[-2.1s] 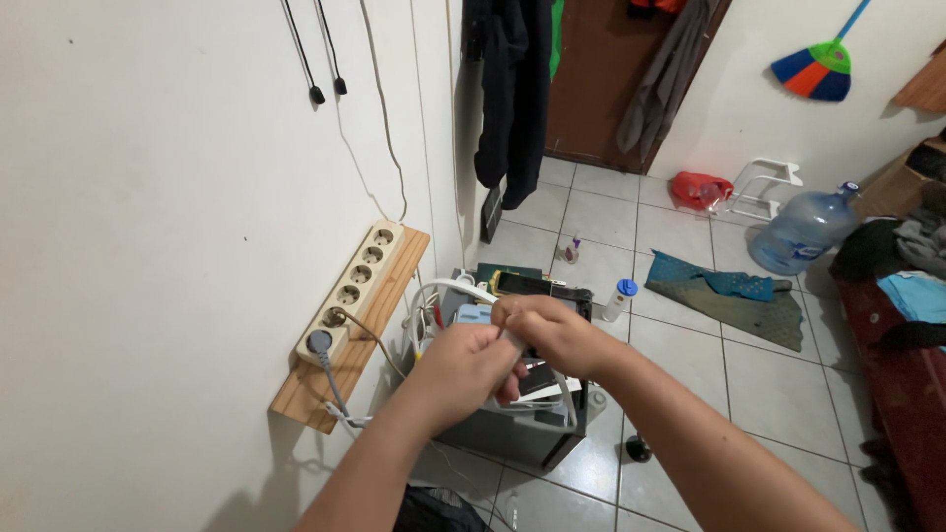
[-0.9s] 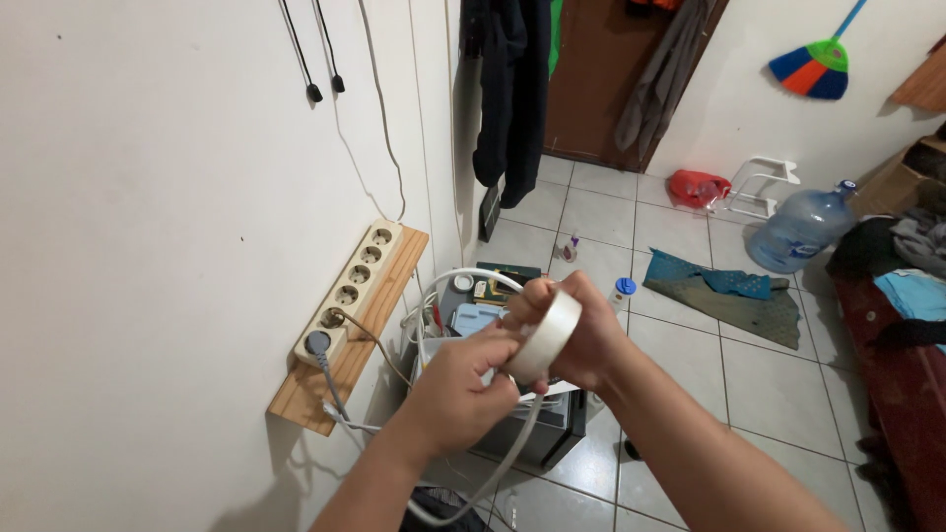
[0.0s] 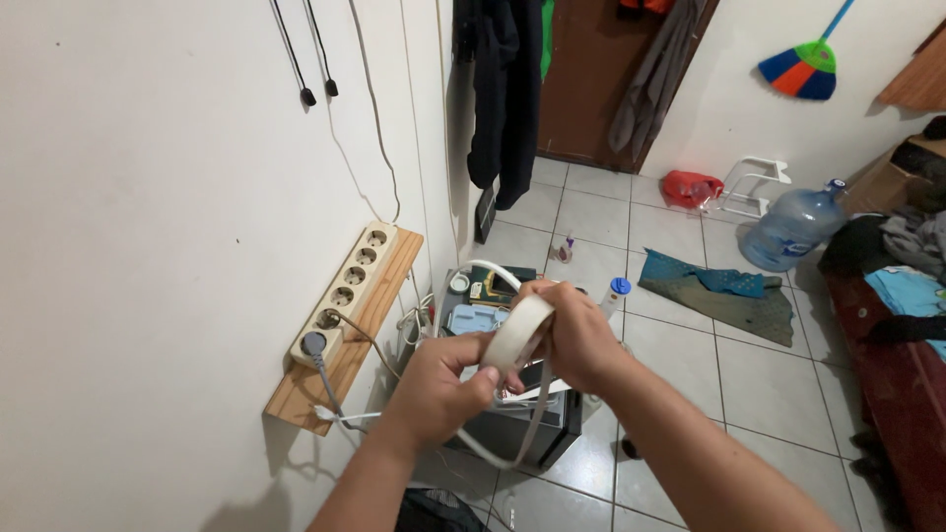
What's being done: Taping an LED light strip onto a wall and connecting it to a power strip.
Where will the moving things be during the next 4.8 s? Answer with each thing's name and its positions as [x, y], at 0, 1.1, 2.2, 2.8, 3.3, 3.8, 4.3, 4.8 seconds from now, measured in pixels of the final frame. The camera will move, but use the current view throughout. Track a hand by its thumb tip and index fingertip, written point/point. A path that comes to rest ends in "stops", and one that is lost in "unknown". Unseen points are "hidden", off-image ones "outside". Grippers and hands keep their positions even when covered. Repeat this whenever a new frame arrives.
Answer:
roll of clear tape: [516, 337] [500, 361] [501, 369] [501, 375] [498, 377] [499, 370] [496, 369] [475, 346]
white LED light strip with plug: [547, 328] [534, 331] [527, 339] [524, 342] [526, 343] [528, 337] [534, 332] [523, 318]
left hand: [491, 377]/[513, 383] [497, 369]/[507, 387] [494, 389]/[505, 393] [491, 399]/[503, 400] [489, 402]/[505, 400] [490, 394]/[507, 391] [481, 374]/[490, 356] [451, 355]/[439, 352]
right hand: [549, 292]/[522, 308] [516, 335]/[508, 332] [508, 346]/[507, 351] [506, 348]/[508, 357] [505, 348]/[506, 360] [504, 342]/[502, 348] [509, 336]/[509, 349] [500, 335]/[503, 339]

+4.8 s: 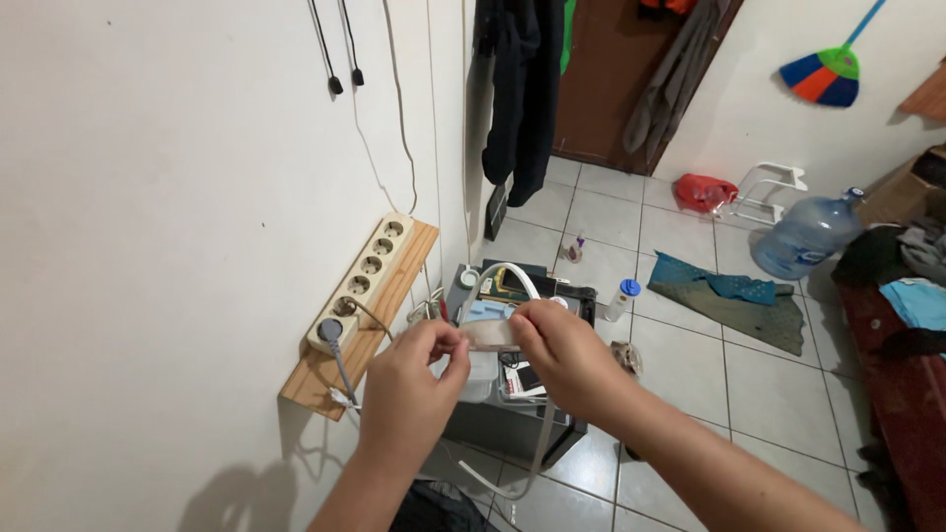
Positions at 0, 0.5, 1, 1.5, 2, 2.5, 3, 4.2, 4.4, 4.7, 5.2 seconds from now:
roll of clear tape: [489, 334] [479, 325] [480, 321] [479, 326] [476, 332] [476, 344] [431, 422] hidden hidden hidden hidden
white LED light strip with plug: [538, 307] [530, 295] [528, 295] [522, 300] [524, 303] [527, 309] [526, 319] [448, 320] [429, 310] [359, 310] [285, 234]
left hand: [465, 342]/[453, 339] [468, 342]/[443, 342] [463, 336]/[445, 340] [462, 341]/[442, 328] [458, 344]/[439, 333] [454, 340]/[453, 326] [423, 419]/[424, 394] [458, 516]/[438, 465] [451, 467]/[450, 455] [370, 369]/[360, 355] [363, 326]/[373, 320]
right hand: [514, 324]/[517, 328] [503, 323]/[508, 322] [496, 327]/[502, 322] [490, 336]/[496, 328] [496, 337]/[501, 327] [504, 338]/[507, 340] [518, 341]/[499, 317] [449, 318]/[427, 290] [411, 317]/[375, 273] [361, 304]/[343, 267] [283, 232]/[262, 173]

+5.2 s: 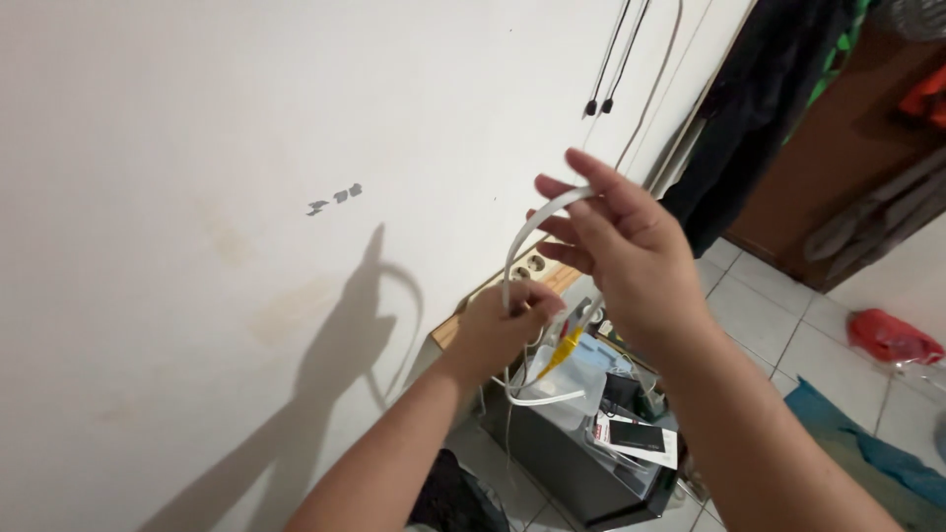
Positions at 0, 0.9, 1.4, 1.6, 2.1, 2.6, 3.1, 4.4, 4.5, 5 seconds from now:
white LED light strip with plug: [547, 210] [577, 33] outside outside outside outside [697, 51] [715, 26] [693, 50] [648, 105]
left hand: [559, 307]/[560, 306] [543, 65]/[530, 91] outside outside outside outside [673, 46]/[675, 29] [714, 35]/[743, 17] [698, 62]/[729, 47] [601, 145]/[622, 117]
right hand: [575, 209]/[569, 160] [549, 358]/[551, 329] [480, 363]/[484, 346] [492, 317]/[500, 287] [569, 210]/[587, 170] [663, 139]/[677, 118] [672, 193]/[682, 173] [656, 240]/[713, 194] [634, 236]/[710, 176] [691, 169]/[662, 174]

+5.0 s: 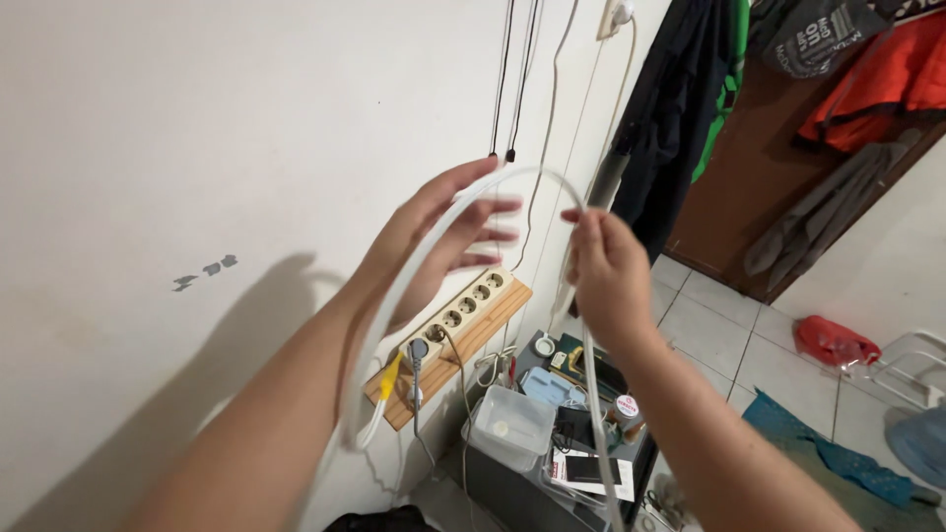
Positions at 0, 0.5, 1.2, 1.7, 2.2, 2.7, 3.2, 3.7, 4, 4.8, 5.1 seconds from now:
white LED light strip with plug: [525, 168] [543, 168] [536, 113] [552, 225] [524, 302] [520, 274] [480, 277] [462, 266] [466, 256] [457, 196] [469, 196]
left hand: [474, 213]/[497, 182] [350, 326]/[358, 318] [280, 135]/[262, 133] [269, 176]/[259, 190] [267, 195]/[267, 201] [271, 193]/[263, 207] [297, 224]/[283, 206] [324, 263]/[313, 248] [377, 222]/[369, 215] [427, 163]/[414, 165] [443, 171]/[435, 166]
right hand: [579, 220]/[556, 226] [634, 164]/[620, 172] [653, 161]/[650, 153] [626, 58]/[630, 60] [531, 94]/[544, 99] [540, 139]/[538, 143] [526, 234]/[529, 225] [514, 269]/[511, 259] [511, 287]/[517, 264] [368, 381]/[379, 350] [377, 356]/[389, 334]

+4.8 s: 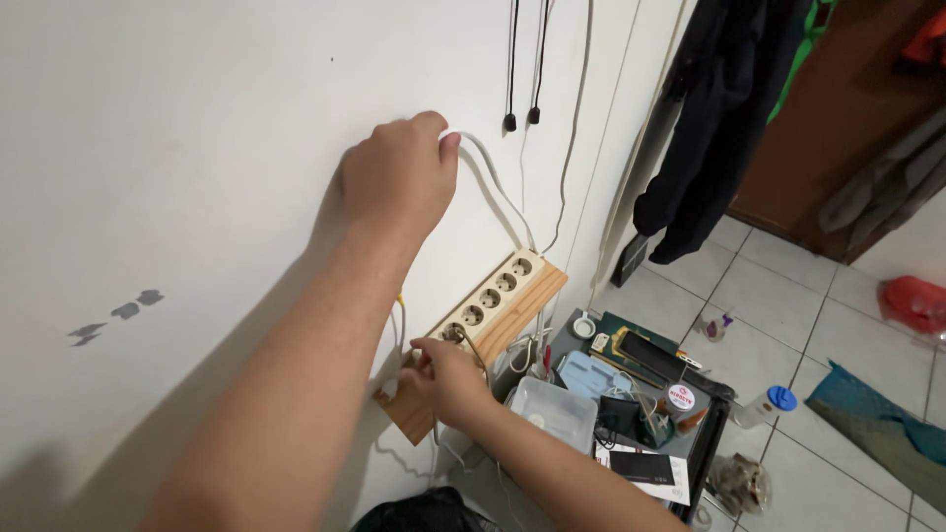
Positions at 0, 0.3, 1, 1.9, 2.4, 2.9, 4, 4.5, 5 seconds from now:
white LED light strip with plug: [491, 170] [504, 168] [497, 140] [513, 146] [511, 175] [509, 188] [511, 201] [506, 213] [504, 228]
left hand: [453, 135]/[438, 138] [473, 144]/[463, 138] [451, 181]/[471, 168] [463, 203]/[476, 181] [463, 252]/[469, 233] [455, 262]/[456, 255] [444, 264]/[441, 233] [446, 260]/[442, 242] [440, 293]/[450, 257]
right hand: [403, 378]/[414, 343] [412, 349]/[423, 324] [442, 330]/[440, 319] [483, 294]/[495, 294] [486, 311]/[482, 302] [482, 317]/[474, 311] [487, 323]/[482, 319] [486, 317]/[483, 311] [493, 398]/[492, 388]

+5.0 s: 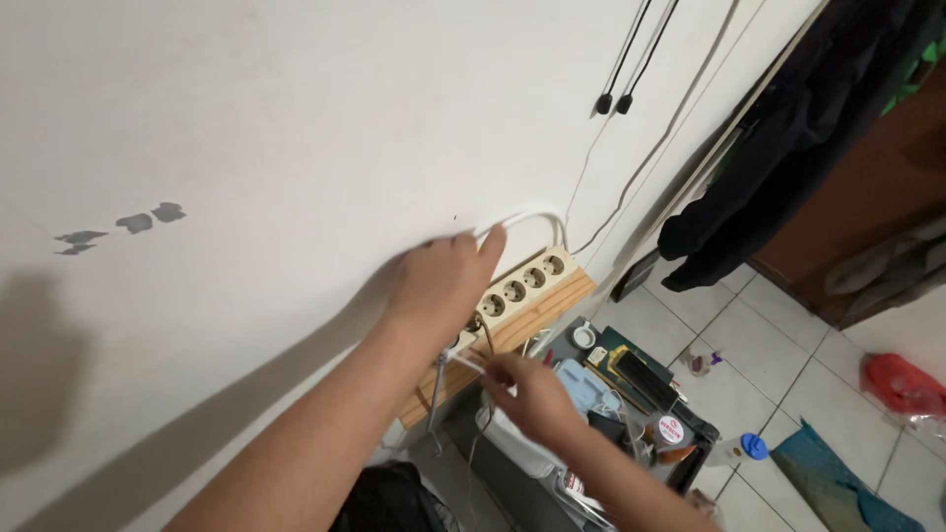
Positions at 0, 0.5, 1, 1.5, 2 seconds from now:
white LED light strip with plug: [550, 214] [520, 245] [520, 255] [515, 255] [509, 263]
left hand: [468, 264]/[488, 229] [438, 319]/[450, 294] [418, 345]/[424, 328] [412, 345]/[419, 328] [411, 351]/[414, 339]
right hand: [486, 385]/[487, 375] [453, 432]/[461, 429] [456, 480]/[461, 473] [371, 495]/[381, 488] [397, 476]/[401, 454]

